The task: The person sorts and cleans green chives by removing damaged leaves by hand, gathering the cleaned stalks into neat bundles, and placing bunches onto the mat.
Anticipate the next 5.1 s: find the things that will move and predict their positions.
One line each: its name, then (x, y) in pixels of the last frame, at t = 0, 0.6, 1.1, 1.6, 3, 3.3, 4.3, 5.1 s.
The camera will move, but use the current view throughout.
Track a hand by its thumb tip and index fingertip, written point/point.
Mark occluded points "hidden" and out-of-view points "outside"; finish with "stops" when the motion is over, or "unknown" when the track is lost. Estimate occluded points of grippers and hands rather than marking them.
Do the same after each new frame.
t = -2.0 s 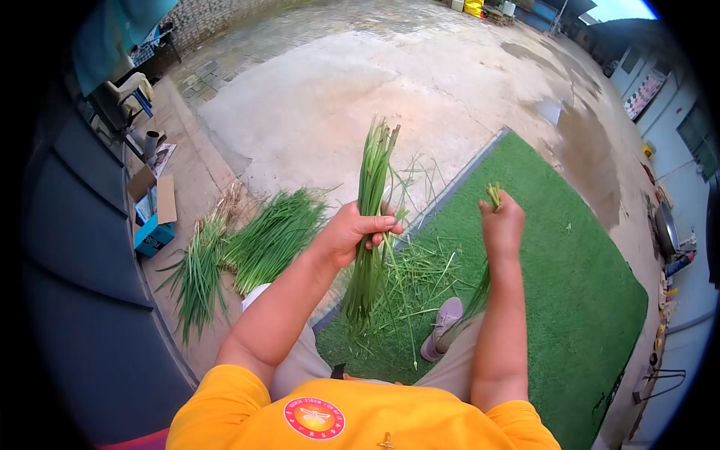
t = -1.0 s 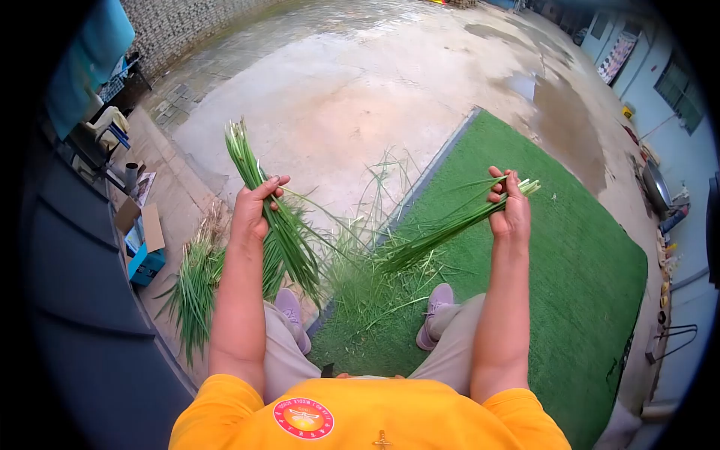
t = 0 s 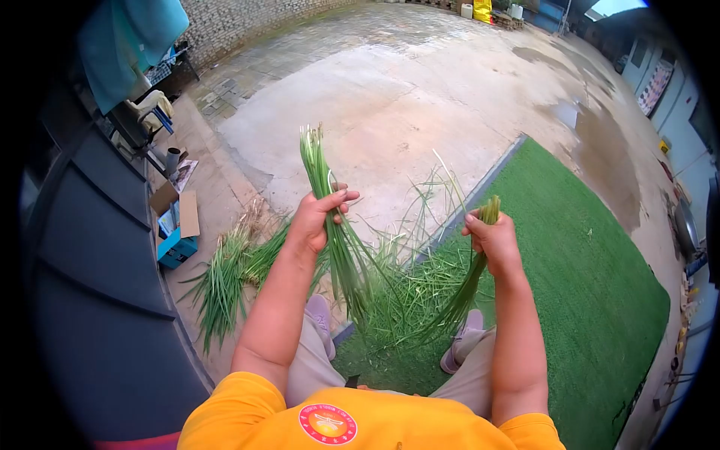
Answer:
bunch of untrimmed green chives: (333, 219) (380, 237) (382, 229) (404, 246) (288, 225) (270, 224) (409, 244) (399, 228)
bundle of cleaned green chives: (474, 270) (434, 278) (438, 278) (428, 275) (485, 240) (475, 242) (457, 266) (476, 258)
left hand: (344, 193)/(344, 187) (395, 212)/(399, 209) (405, 223)/(402, 219) (427, 258)/(425, 246) (300, 206)/(301, 200) (271, 193)/(270, 192) (428, 253)/(428, 242) (415, 242)/(411, 223)
right hand: (468, 217)/(469, 218) (407, 247)/(411, 243) (417, 242)/(419, 240) (450, 212)/(451, 213) (554, 203)/(550, 204) (550, 201)/(546, 202) (469, 207)/(468, 209) (478, 210)/(480, 205)

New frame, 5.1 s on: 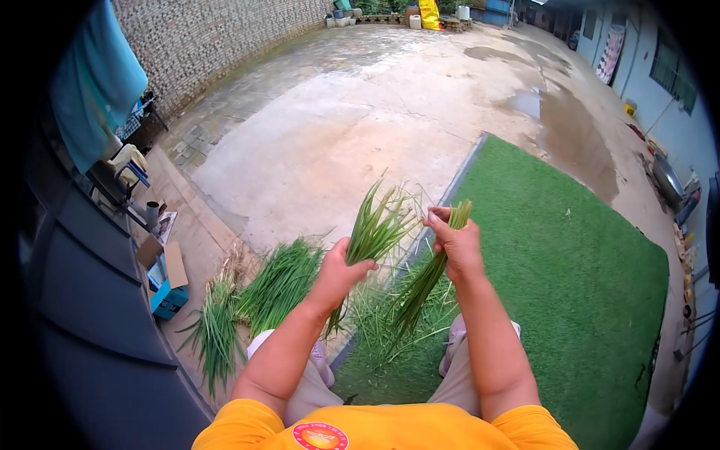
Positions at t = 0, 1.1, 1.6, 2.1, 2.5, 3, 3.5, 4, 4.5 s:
bunch of untrimmed green chives: (358, 250) (345, 258) (357, 261) (353, 267) (320, 259) (314, 256) (343, 262) stops
bundle of cleaned green chives: (435, 264) (456, 262) (417, 274) (431, 272) (462, 269) (459, 283) (425, 287) (419, 267) (418, 262)
left hand: (374, 261)/(369, 244) (359, 265)/(356, 253) (371, 276)/(365, 258) (366, 268)/(368, 262) (329, 241)/(333, 242) (318, 229)/(321, 230) (364, 263)/(360, 250) stops
right hand: (427, 219)/(430, 214) (430, 216)/(437, 221) (389, 232)/(392, 231) (399, 244)/(404, 254) (455, 214)/(452, 217) (465, 222)/(461, 221) (403, 254)/(401, 251) (403, 255)/(401, 244) (404, 243)/(403, 240)

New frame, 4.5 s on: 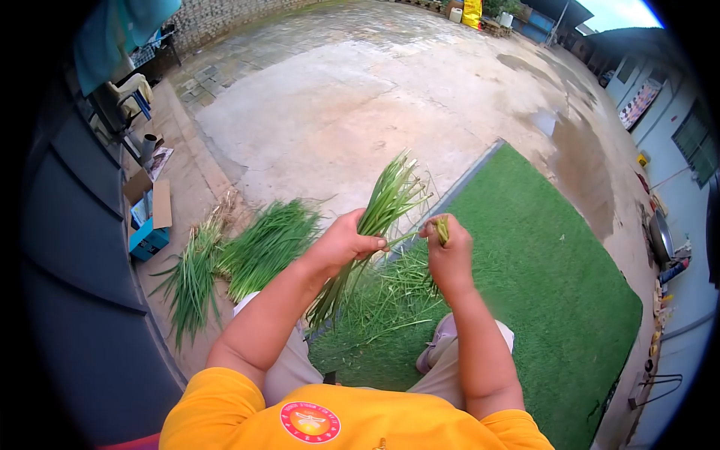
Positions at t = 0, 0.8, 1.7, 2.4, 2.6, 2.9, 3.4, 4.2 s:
bunch of untrimmed green chives: (364, 234) (371, 229) (387, 229) (382, 232) (385, 234) (377, 232) (392, 238) (389, 236)
bundle of cleaned green chives: (439, 253) (441, 249) (432, 257) (448, 254) (439, 264) (448, 257) (438, 272) (435, 270)
left hand: (386, 242)/(385, 224) (387, 222)/(387, 217) (401, 241)/(402, 222) (394, 248)/(394, 227) (398, 251)/(400, 230) (392, 232)/(394, 222) (407, 251)/(409, 237) (397, 251)/(397, 232)
right hand: (429, 230)/(429, 227) (495, 197)/(480, 200) (466, 211)/(465, 212) (423, 230)/(424, 225) (436, 222)/(433, 222) (486, 208)/(481, 212) (440, 224)/(441, 225) (446, 219)/(445, 222)

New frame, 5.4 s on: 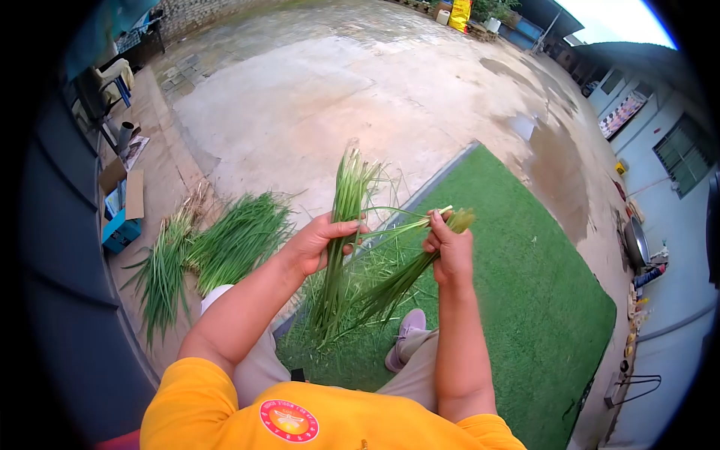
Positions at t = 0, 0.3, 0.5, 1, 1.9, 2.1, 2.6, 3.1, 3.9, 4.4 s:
bunch of untrimmed green chives: (341, 234) (306, 213) (275, 215) (243, 219) (350, 232) (354, 234) (325, 201) (351, 231) (361, 235) (343, 226)
bundle of cleaned green chives: (419, 263) (431, 260) (443, 258) (451, 257) (401, 266) (400, 267) (404, 270) (400, 269) (398, 272) (391, 281)
left hand: (351, 223)/(360, 216) (302, 178)/(309, 171) (254, 163)/(260, 161) (228, 163)/(238, 172) (368, 249)/(367, 244) (373, 251)/(372, 246) (353, 215)/(352, 208) (369, 247)/(371, 241) (373, 252)/(378, 241) (348, 245)/(352, 241)
right hand: (433, 213)/(438, 217) (469, 208)/(473, 213) (491, 212)/(491, 216) (498, 215)/(497, 218) (407, 217)/(411, 219) (405, 221)/(410, 223) (403, 226)/(405, 225) (390, 230)/(390, 227) (391, 234)/(389, 235) (378, 250)/(373, 239)

